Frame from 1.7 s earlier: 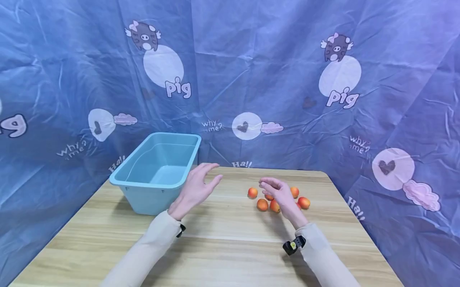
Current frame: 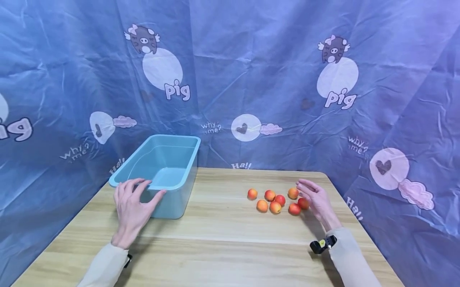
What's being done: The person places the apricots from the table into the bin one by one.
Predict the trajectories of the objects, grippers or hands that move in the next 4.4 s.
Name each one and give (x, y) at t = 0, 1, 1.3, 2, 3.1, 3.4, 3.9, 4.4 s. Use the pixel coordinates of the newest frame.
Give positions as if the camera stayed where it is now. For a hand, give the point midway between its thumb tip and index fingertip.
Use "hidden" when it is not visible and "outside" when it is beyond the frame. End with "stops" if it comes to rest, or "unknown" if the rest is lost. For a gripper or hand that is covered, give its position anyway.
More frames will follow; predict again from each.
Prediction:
red-orange apricot: (303, 203) (303, 203) (303, 203) (304, 201) (276, 183) (260, 182) (241, 178) (228, 172)
right hand: (304, 185) (311, 198) (310, 201) (309, 201) (281, 184) (263, 182) (246, 177) (231, 173)

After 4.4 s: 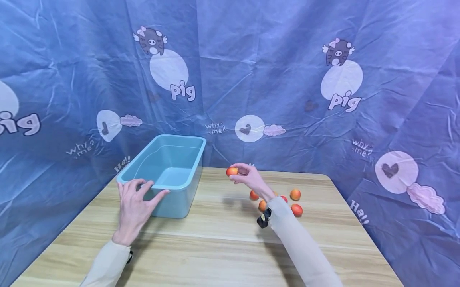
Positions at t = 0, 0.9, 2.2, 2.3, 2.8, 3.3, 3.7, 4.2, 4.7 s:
red-orange apricot: (232, 172) (208, 159) (184, 149) (183, 149) (182, 150) (185, 148) (190, 168) stops
right hand: (234, 174) (209, 159) (185, 150) (184, 150) (182, 152) (186, 149) (188, 148) (193, 149) (201, 155)

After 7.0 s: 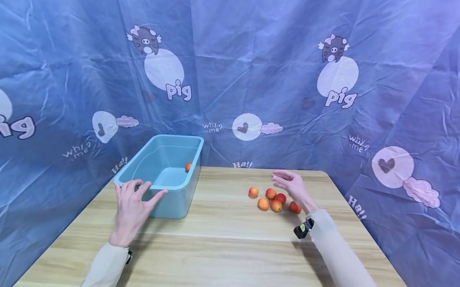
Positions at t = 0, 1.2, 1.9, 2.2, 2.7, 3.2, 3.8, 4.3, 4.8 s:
red apricot: (295, 207) (295, 207) (295, 207) (295, 207) (295, 208) (296, 205) (293, 196) (279, 190) (263, 180)
right hand: (278, 176) (307, 189) (301, 205) (300, 207) (299, 210) (301, 208) (297, 199) (281, 192) (266, 182)

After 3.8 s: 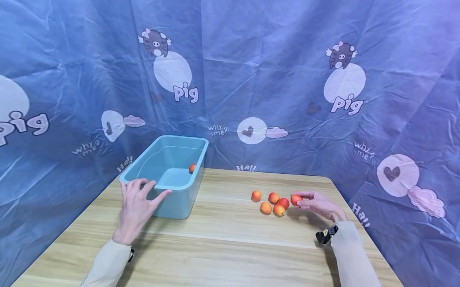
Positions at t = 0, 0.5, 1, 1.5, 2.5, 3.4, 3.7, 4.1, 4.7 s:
red apricot: (296, 200) (282, 194) (267, 183) (254, 179) (220, 166) (195, 153) (193, 152) stops
right hand: (300, 203) (284, 196) (270, 185) (256, 181) (221, 166) (195, 153) (192, 152) stops

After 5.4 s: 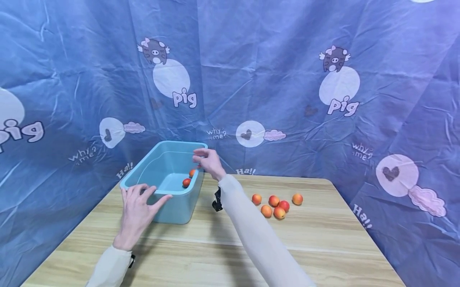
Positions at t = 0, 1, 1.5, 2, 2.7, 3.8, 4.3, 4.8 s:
right hand: (196, 155) (215, 165) (230, 170) (244, 175) (267, 177) (294, 180) (301, 186) (305, 193)

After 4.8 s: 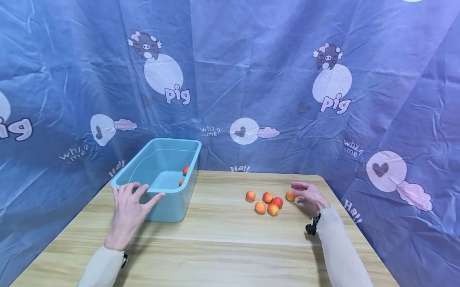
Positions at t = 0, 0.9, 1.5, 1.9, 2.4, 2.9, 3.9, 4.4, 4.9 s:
yellow-orange apricot: (290, 195) (291, 195) (290, 188) (287, 184) (279, 179) (269, 176) (250, 172) (238, 170) (229, 168)
right hand: (298, 190) (295, 196) (295, 190) (293, 184) (284, 180) (273, 178) (253, 172) (241, 170) (230, 168)

